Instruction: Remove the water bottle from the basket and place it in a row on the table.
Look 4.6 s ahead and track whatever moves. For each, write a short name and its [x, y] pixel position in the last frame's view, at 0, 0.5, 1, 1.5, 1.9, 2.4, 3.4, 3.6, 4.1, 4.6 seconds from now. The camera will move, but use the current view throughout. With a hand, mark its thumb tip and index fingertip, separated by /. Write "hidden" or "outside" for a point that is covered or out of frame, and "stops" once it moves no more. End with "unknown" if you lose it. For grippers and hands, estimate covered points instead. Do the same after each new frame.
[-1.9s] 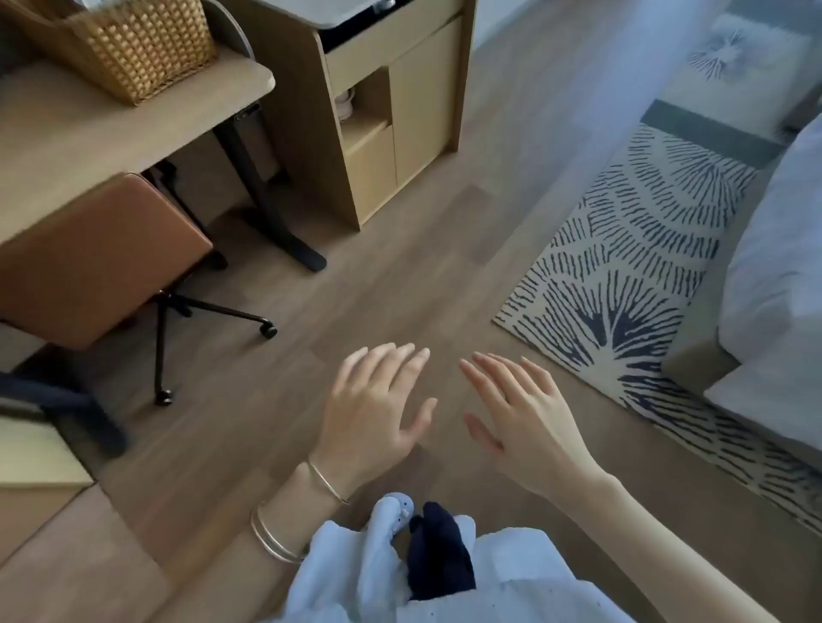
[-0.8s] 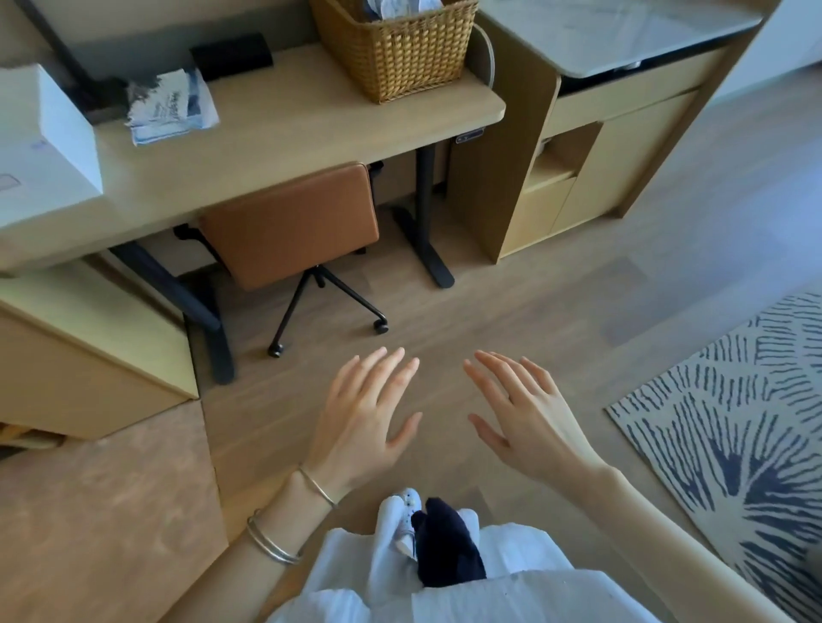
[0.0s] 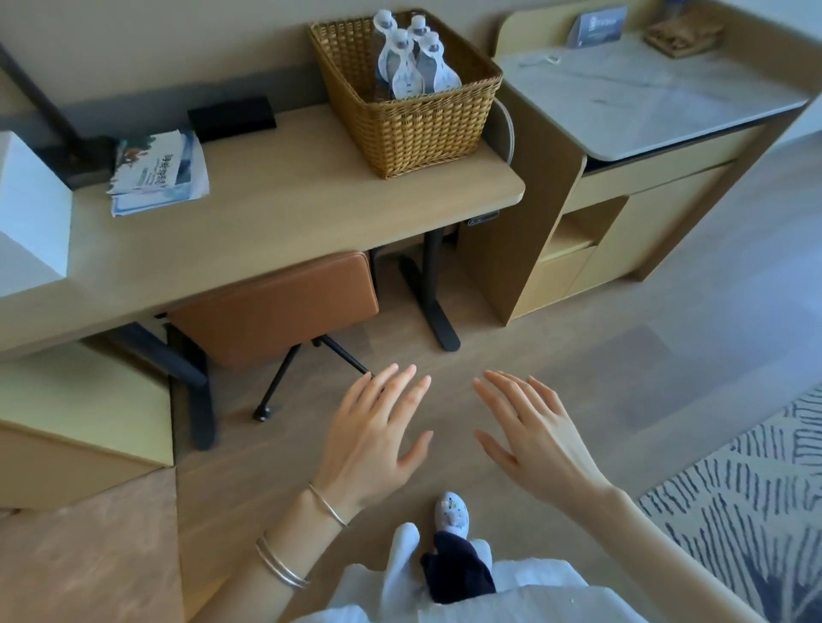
clear water bottle with blue band: [433, 71] [433, 71] [433, 71] [433, 71] [433, 71] [433, 71] [430, 73] [433, 73] outside outside
left hand: [426, 426]/[421, 379] [453, 269]/[443, 238] [432, 164]/[427, 140] [421, 126]/[415, 108] [431, 89]/[422, 75] [433, 102]/[422, 99] [432, 104]/[425, 100] [430, 104]/[423, 104] [417, 108]/[414, 98] [335, 138]/[333, 124]
right hand: [478, 430]/[479, 382] [494, 273]/[493, 241] [462, 167]/[465, 143] [450, 124]/[451, 106] [457, 75]/[456, 54] [442, 63]/[441, 34] [422, 75]/[420, 47] [426, 70]/[423, 45] outside outside

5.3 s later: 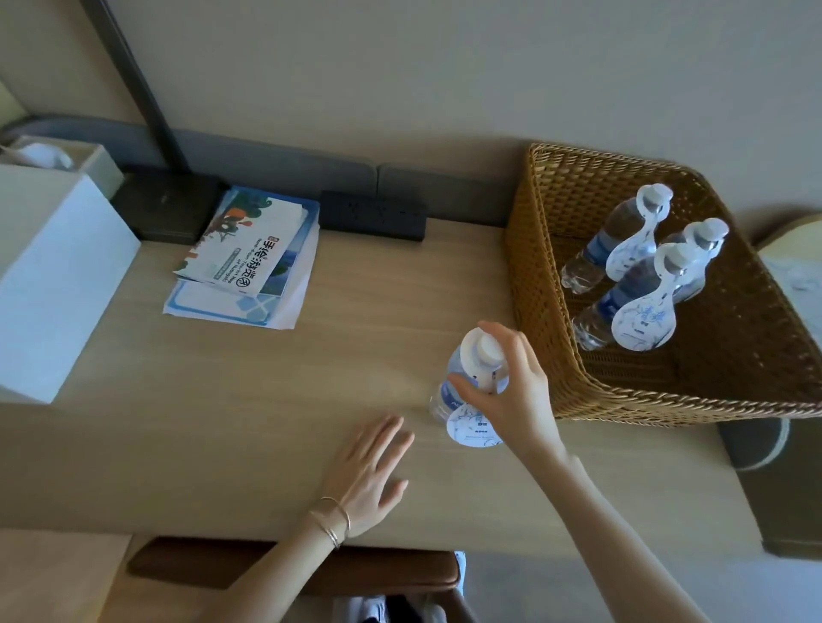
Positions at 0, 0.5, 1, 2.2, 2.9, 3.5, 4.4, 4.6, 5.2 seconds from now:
clear water bottle with blue band: [467, 379] [471, 327] [479, 326] stops
clear water bottle with blue band: [629, 299] [629, 299] [629, 299] [627, 294] [643, 296] [634, 301] [680, 274] [709, 268] [468, 432]
white paper bottle neck tag: [646, 315] [646, 315] [646, 315] [639, 303] [655, 330] [669, 326] [731, 306] [769, 311] [486, 477]
left hand: [403, 484]/[407, 439] [404, 482]/[406, 444] [599, 450]/[614, 413] [669, 392]/[637, 373] [674, 395]/[640, 377] [672, 394]/[639, 377] [630, 410]/[619, 383] [573, 424]/[569, 391] [372, 480]/[372, 447]
right hand: [452, 381]/[477, 331] [457, 320]/[497, 260] [715, 344]/[754, 296] [636, 293]/[665, 240] [655, 314]/[678, 254] [647, 292]/[666, 249] [701, 266]/[747, 196] [732, 256]/outside [455, 439]/[484, 374]

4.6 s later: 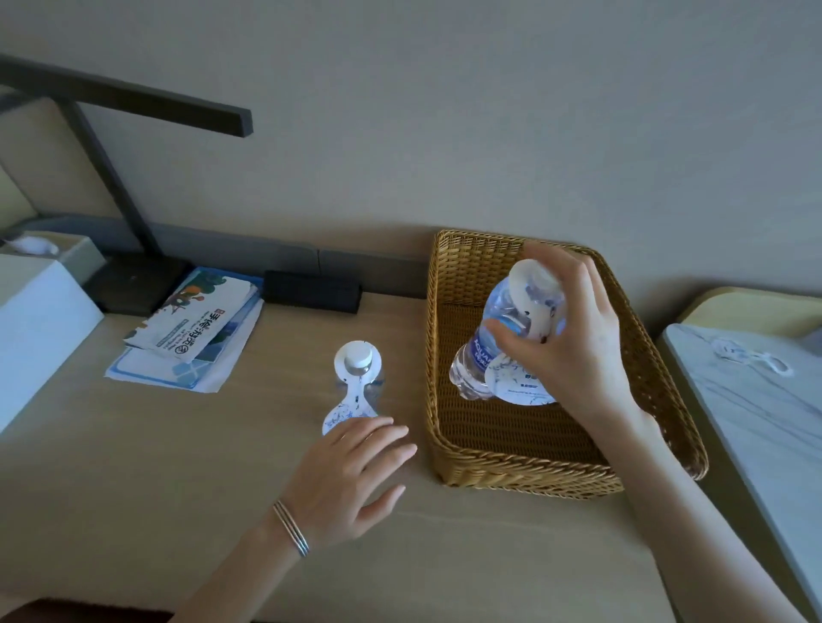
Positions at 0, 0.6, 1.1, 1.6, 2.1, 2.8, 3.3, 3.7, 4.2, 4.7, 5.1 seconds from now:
clear water bottle with blue band: [505, 334] [318, 492] [273, 437] [280, 394] [284, 388] stops
clear water bottle with blue band: [567, 330] [567, 330] [567, 330] [567, 330] [567, 330] [567, 330] [554, 338] [553, 339] [562, 351] [533, 359] [390, 460]
white paper bottle neck tag: [573, 344] [573, 344] [573, 344] [573, 344] [573, 344] [573, 344] [567, 330] [564, 331] [572, 363] [548, 387] [383, 505]
white paper bottle neck tag: [520, 370] [315, 534] [260, 461] [259, 429] [258, 416] stops
left hand: [404, 481]/[411, 449] [247, 544]/[260, 510] [241, 551]/[255, 512] [239, 553]/[256, 514] [321, 540]/[343, 504] [505, 394]/[500, 365] [489, 380]/[472, 357] [490, 386]/[474, 365] [501, 421]/[486, 407] [431, 497]/[443, 453] [286, 559]/[313, 516]
right hand: [491, 323]/[532, 249] [290, 493]/[312, 429] [243, 430]/[250, 384] [243, 388]/[269, 334] [429, 441]/[448, 398] [562, 379]/[583, 331] [549, 333]/[571, 286] [548, 334]/[567, 291] [557, 343]/[581, 290] [516, 347]/[578, 263] [349, 461]/[391, 379]

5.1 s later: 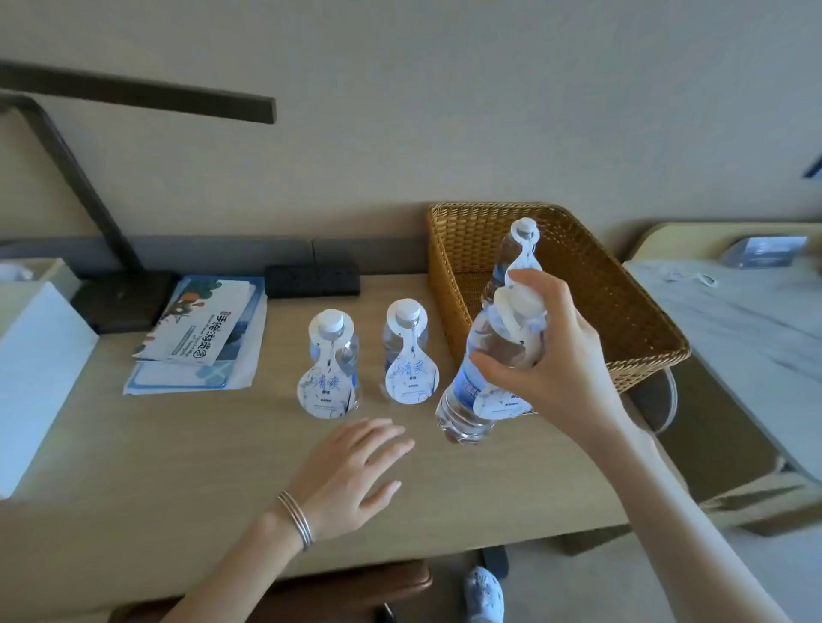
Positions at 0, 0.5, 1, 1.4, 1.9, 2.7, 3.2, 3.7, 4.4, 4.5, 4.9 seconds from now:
clear water bottle with blue band: [489, 365] [370, 458] [326, 445] [250, 417] [250, 366] [259, 360] stops
clear water bottle with blue band: [511, 259] [511, 259] [511, 259] [511, 259] [511, 259] [511, 259] [511, 259] [511, 259] [507, 265] [510, 265] [537, 250]
white paper bottle neck tag: [524, 262] [524, 262] [524, 262] [524, 262] [524, 262] [524, 262] [524, 262] [524, 262] [517, 266] [519, 267] [551, 250]
white paper bottle neck tag: [505, 389] [376, 478] [330, 458] [251, 432] [253, 394] [249, 377] stops
left hand: [399, 483]/[408, 446] [307, 529]/[313, 500] [292, 539]/[300, 505] [251, 522]/[259, 496] [253, 522]/[261, 496] [451, 440]/[459, 408] [511, 310]/[490, 292] [491, 286]/[465, 256] [477, 308]/[464, 278] [476, 306]/[463, 278] [481, 317]/[471, 296]
right hand: [473, 359]/[510, 279] [347, 459]/[358, 403] [312, 437]/[314, 390] [236, 414]/[227, 368] [226, 376]/[229, 319] [529, 425]/[543, 376] [564, 310]/[574, 267] [528, 245]/[533, 210] [505, 249]/[510, 220] [508, 251]/[512, 222] [534, 231]/[542, 193]

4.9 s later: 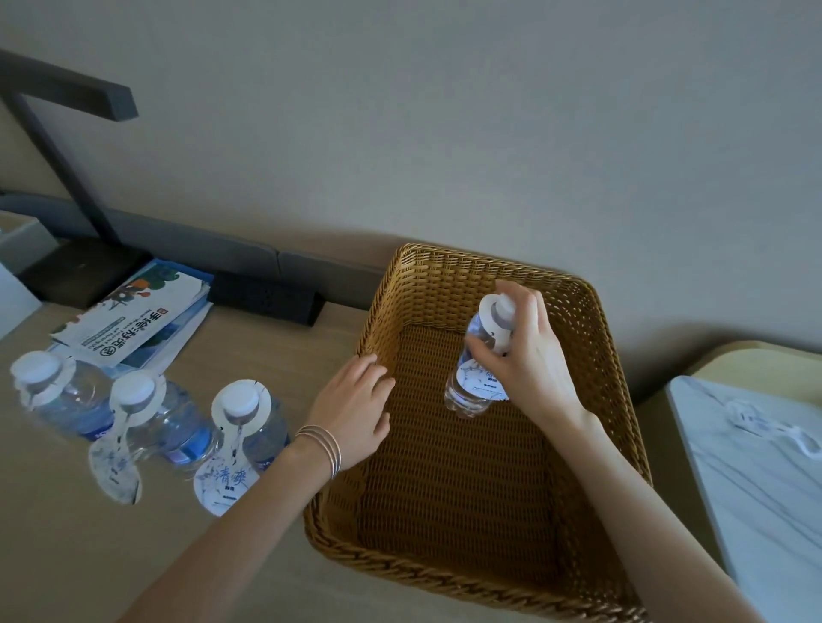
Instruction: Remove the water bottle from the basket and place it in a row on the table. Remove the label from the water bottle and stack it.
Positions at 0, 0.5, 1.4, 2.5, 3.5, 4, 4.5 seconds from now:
clear water bottle with blue band: [482, 356] [431, 384] [105, 616] outside outside outside outside
white paper bottle neck tag: [483, 370] [418, 420] outside outside outside outside outside
left hand: [386, 420]/[387, 385] [316, 488]/[338, 453] outside/[93, 600] outside/[23, 541] outside/[9, 524] outside/[2, 499] outside
right hand: [470, 334]/[498, 281] [407, 343]/[465, 250] [37, 616]/[59, 528] outside outside outside/[3, 427] outside

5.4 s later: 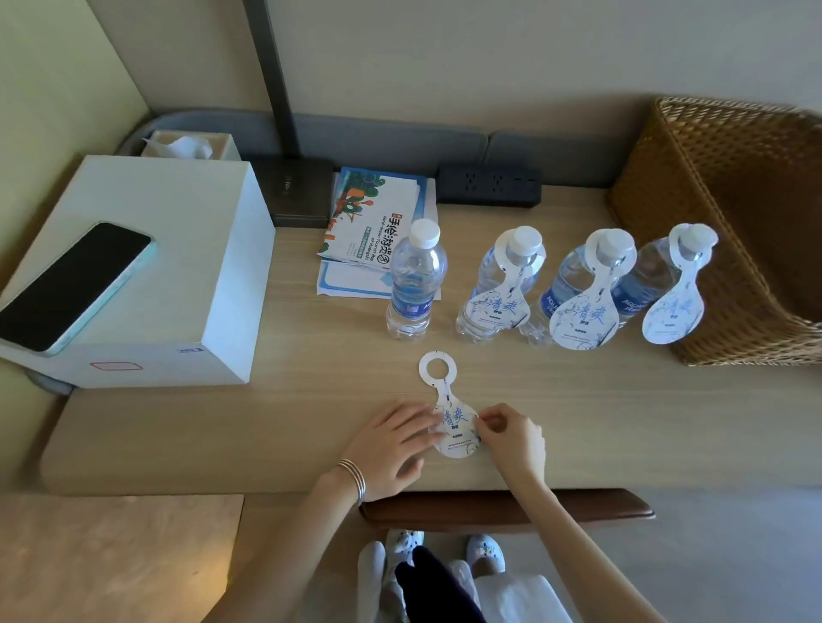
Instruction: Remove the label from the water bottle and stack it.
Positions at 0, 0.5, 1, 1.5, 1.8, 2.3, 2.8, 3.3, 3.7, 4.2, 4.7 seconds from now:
white paper bottle neck tag: [500, 301] [500, 301] [489, 302] [510, 303] [520, 273] [520, 231] [463, 413] [456, 410] [501, 414] stops
white paper bottle neck tag: [586, 312] [586, 312] [586, 312] [586, 312] [586, 312] [586, 312] [586, 312] [586, 312] [586, 312] [598, 316] [624, 259]
left hand: [419, 457]/[442, 433] [417, 445]/[438, 425] [416, 444]/[438, 420] [416, 448]/[439, 421] [414, 447]/[438, 422] [415, 449]/[439, 424] [417, 450]/[437, 430] [418, 454]/[443, 427] [466, 452]/[489, 432] stops
right hand: [475, 419]/[477, 419] [512, 333]/[535, 314] [496, 324]/[522, 313] [544, 314]/[552, 308] [560, 281]/[573, 270] [556, 257]/[579, 246] [489, 421]/[494, 412] [485, 419]/[490, 416] [604, 364]/[609, 359] [614, 339]/[629, 338] [643, 295]/[652, 289]

